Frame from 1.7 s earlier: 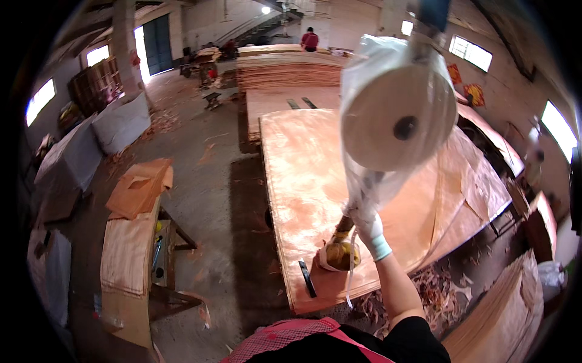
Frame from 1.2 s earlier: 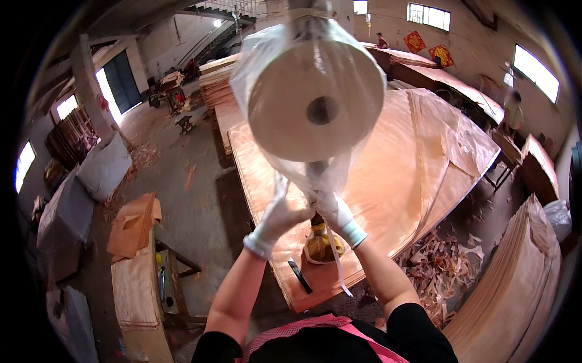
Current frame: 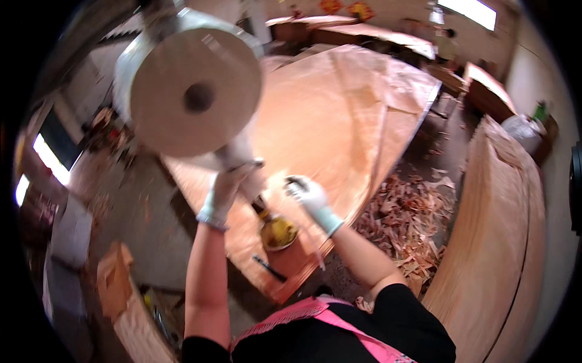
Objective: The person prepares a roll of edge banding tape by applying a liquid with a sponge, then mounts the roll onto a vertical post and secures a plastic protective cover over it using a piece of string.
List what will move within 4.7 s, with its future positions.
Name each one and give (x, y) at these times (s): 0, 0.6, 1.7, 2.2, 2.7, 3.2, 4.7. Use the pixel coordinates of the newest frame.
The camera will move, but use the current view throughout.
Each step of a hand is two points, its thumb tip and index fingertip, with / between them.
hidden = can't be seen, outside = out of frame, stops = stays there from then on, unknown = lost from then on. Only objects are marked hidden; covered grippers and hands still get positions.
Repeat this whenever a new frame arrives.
roll of white paper tape: (196, 93) (197, 94) (195, 115) (185, 126) (199, 110) (199, 106) (192, 111)
clear plastic bag: (214, 154) (227, 137) (236, 132) (235, 132) (234, 132) (232, 133) (224, 135)
small dark knife: (295, 182) (313, 242) (304, 217) (309, 223) (297, 206) (298, 206) (305, 240)
left hand: (251, 168)/(257, 166) (251, 154)/(250, 153) (257, 151)/(256, 154) (256, 150)/(256, 155) (255, 152)/(254, 154) (254, 152)/(253, 154) (249, 151)/(248, 155)
right hand: (290, 186)/(286, 181) (309, 251)/(310, 251) (298, 218)/(295, 218) (305, 226)/(304, 229) (291, 214)/(287, 204) (292, 209)/(289, 212) (300, 249)/(303, 243)

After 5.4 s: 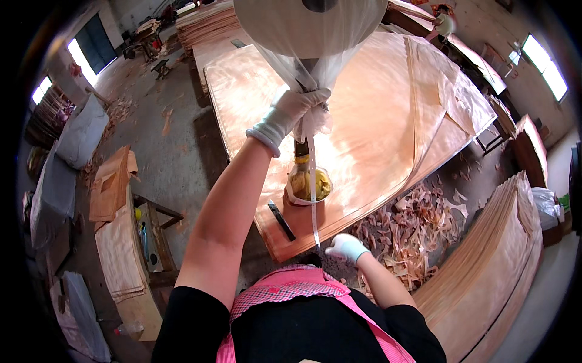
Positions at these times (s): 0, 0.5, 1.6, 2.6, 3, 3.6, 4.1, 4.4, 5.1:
roll of white paper tape: (313, 15) (313, 15) (313, 15) (313, 15) (304, 9) outside outside outside (308, 5)
clear plastic bag: (309, 64) (310, 63) (314, 62) (307, 63) (303, 59) (290, 40) (287, 37) (292, 38) (299, 39)
yellow sponge: (311, 185) (311, 185) (339, 178) (317, 175) stops
small dark knife: (330, 191) (329, 180) (371, 173) (346, 187) hidden hidden hidden hidden hidden
left hand: (327, 92)/(323, 94) (326, 93)/(321, 96) (326, 92)/(322, 96) (322, 91)/(318, 93) (323, 88)/(319, 90) (304, 66)/(306, 71) (299, 63)/(302, 68) (304, 65)/(305, 69) (309, 62)/(310, 67)
right hand: (327, 251)/(337, 250) (326, 185)/(325, 170) (361, 172)/(362, 168) (333, 189)/(335, 182) (314, 202)/(310, 208) (315, 202)/(313, 208) (328, 212)/(326, 217) (337, 233)/(334, 237) (328, 255)/(323, 255)

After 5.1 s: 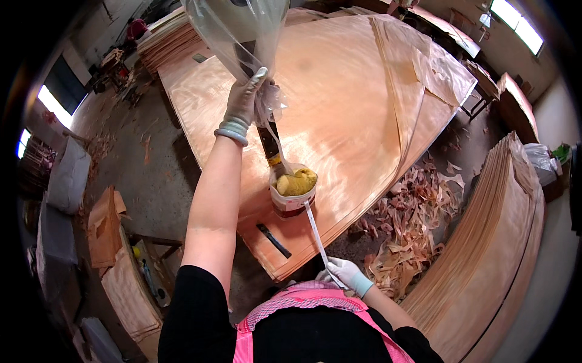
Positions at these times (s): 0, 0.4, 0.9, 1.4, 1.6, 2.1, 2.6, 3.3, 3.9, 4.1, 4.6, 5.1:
roll of white paper tape: (238, 9) (233, 7) (240, 10) (252, 4) outside outside outside outside outside outside (236, 10) (243, 12)
clear plastic bag: (247, 47) (243, 53) (246, 59) (258, 55) (255, 55) (271, 62) (264, 58) (268, 61) (257, 64) (249, 72) (246, 80) (256, 77)
small dark knife: hidden (320, 209) hidden hidden hidden hidden hidden hidden (358, 205) (347, 132) outside outside
left hand: (263, 71)/(267, 75) (261, 77)/(267, 81) (267, 89)/(272, 87) (275, 86)/(281, 89) (271, 85)/(277, 87) (277, 120)/(293, 104) (258, 109)/(283, 93) (257, 103)/(285, 98) (253, 107)/(273, 109) (244, 113)/(267, 110) (253, 126)/(259, 114) (243, 123)/(260, 116)
right hand: (328, 263)/(323, 263) (314, 210)/(317, 205) (313, 216)/(311, 224) (318, 219)/(315, 226) (316, 220)/(313, 226) (320, 216)/(317, 222) (320, 218)/(317, 225) (321, 218)/(319, 224) (354, 205)/(353, 199) (342, 131)/(341, 121) outside outside

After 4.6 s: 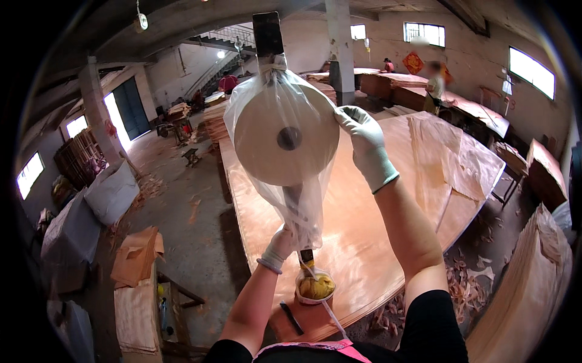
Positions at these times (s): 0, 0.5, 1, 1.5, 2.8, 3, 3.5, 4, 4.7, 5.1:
roll of white paper tape: (287, 138) (292, 140) (289, 141) (293, 137) (290, 135) (286, 129) (283, 131) (277, 135) (275, 136) (281, 137)
clear plastic bag: (291, 191) (298, 191) (295, 194) (298, 193) (302, 197) (298, 194) (297, 186) stops
small dark knife: (350, 114) (347, 126) (344, 139) (341, 151) (329, 263) (327, 273) hidden hidden hidden (340, 308)
left hand: (293, 224)/(300, 216) (286, 221)/(299, 218) (289, 223)/(306, 222) (288, 220)/(308, 226) (312, 234)/(315, 233) (308, 228)/(310, 227) (310, 224)/(310, 226) (310, 223)/(311, 223) (309, 223)/(311, 226) (310, 227)/(311, 231)
right hand: (337, 112)/(335, 111) (349, 104)/(343, 106) (333, 111)/(323, 105) (331, 147)/(333, 134) (310, 265)/(310, 269) (321, 275)/(325, 270) (328, 306)/(327, 310) (335, 333)/(333, 338) (353, 361)/outside (336, 313)/(339, 307)

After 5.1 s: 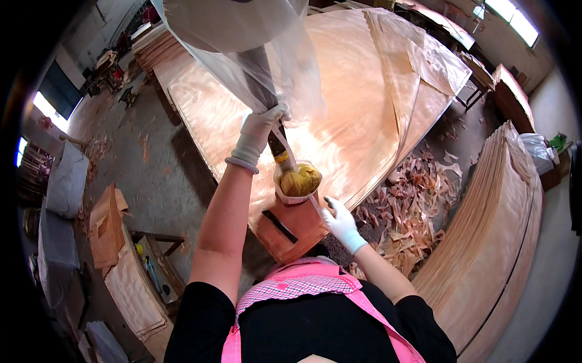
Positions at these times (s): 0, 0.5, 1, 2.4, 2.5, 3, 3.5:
roll of white paper tape: (233, 13) (229, 13) (229, 8) outside stops
clear plastic bag: (260, 65) (256, 66) (257, 63) (258, 82) (262, 81) (269, 80) (259, 86)
small dark knife: (328, 203) hidden hidden hidden (298, 134) hidden hidden
left hand: (283, 110)/(284, 115) (280, 108)/(283, 114) (280, 107)/(283, 110) (289, 120)/(291, 109) (291, 119)/(292, 110) (299, 121)/(296, 111) (293, 124)/(291, 112)
right hand: (326, 210)/(327, 202) (315, 207)/(312, 213) (324, 233)/(321, 239) (288, 145)/(289, 132) (300, 143)/(299, 128) (315, 121)/(321, 94) (308, 129)/(305, 128)

